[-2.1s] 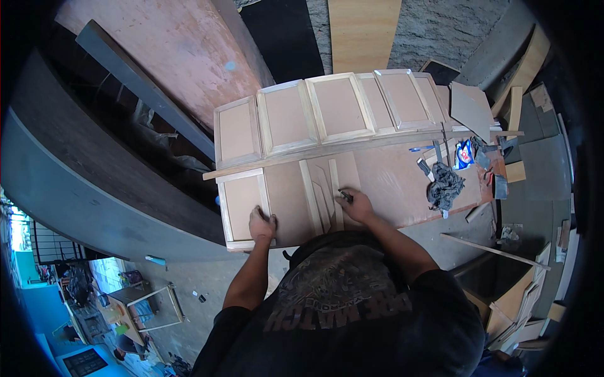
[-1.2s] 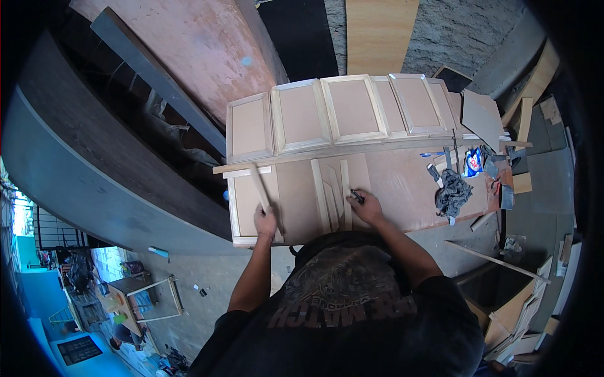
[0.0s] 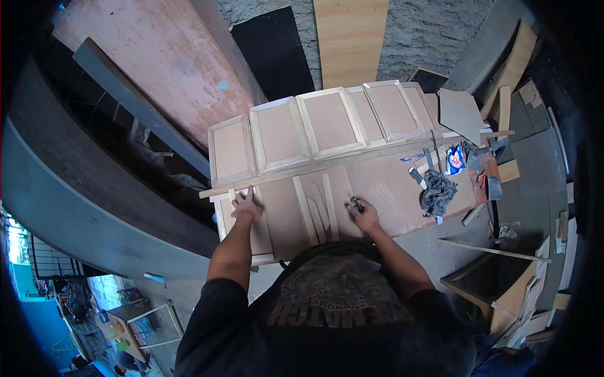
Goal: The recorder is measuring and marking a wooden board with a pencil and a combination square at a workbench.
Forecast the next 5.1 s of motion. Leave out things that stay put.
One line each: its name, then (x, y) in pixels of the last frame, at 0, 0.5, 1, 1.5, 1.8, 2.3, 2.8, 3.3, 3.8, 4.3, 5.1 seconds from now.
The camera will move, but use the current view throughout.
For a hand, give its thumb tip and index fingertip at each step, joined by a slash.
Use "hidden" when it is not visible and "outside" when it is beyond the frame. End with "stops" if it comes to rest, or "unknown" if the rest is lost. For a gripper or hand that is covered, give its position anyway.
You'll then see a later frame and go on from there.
long wooden strip: (232, 196) (232, 196) (252, 200) (234, 220) (237, 216) (244, 209) (241, 213) (248, 237) stops
short wooden strip: (227, 195) (227, 197) (231, 203) (241, 209) (233, 207) (237, 220) stops
short wooden strip: (259, 258) (259, 258) (259, 258) (259, 258) (259, 258) (259, 258) (259, 258) (259, 258) (233, 276) (219, 259) (211, 246)
left hand: (260, 210)/(250, 188) (263, 208)/(254, 192) (260, 212)/(255, 205) (242, 223)/(233, 208) (259, 214)/(242, 207) (259, 220)/(253, 217) (250, 222)/(245, 222) (238, 239)/(221, 246) (253, 257)/(252, 264) (243, 238)/(232, 235) (233, 237)/(226, 235)

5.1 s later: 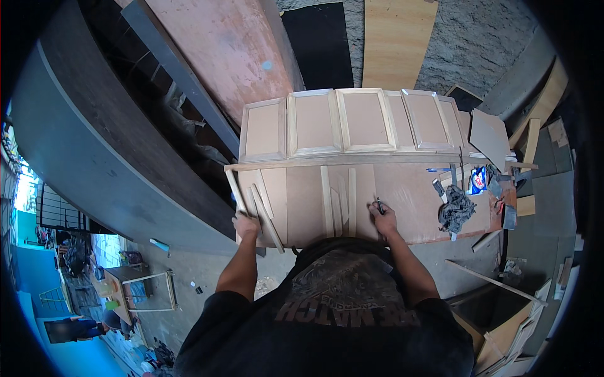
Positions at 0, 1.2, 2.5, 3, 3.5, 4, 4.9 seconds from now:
dark pencil: (379, 205) (369, 208) (341, 201) (340, 202) (329, 205) (329, 214) (375, 192)
long wooden strip: (266, 219) (314, 197) hidden hidden hidden hidden hidden
long wooden strip: (237, 196) (317, 187) hidden hidden hidden hidden hidden
bunch of wooden strips: (338, 201) (338, 201) (323, 203) (325, 202) (319, 197) (315, 200) (314, 203)
left hand: (250, 216)/(242, 213) (320, 208)/(305, 199) (322, 216)/(320, 203) (326, 218)/(325, 202) (326, 216)/(303, 194) (314, 214)/(299, 195) (257, 230)/(236, 235)
right hand: (369, 207)/(370, 207) (360, 211)/(364, 213) (328, 212)/(334, 206) (327, 215)/(333, 202) (321, 216)/(323, 205) (325, 220)/(323, 207) (359, 202)/(376, 187)

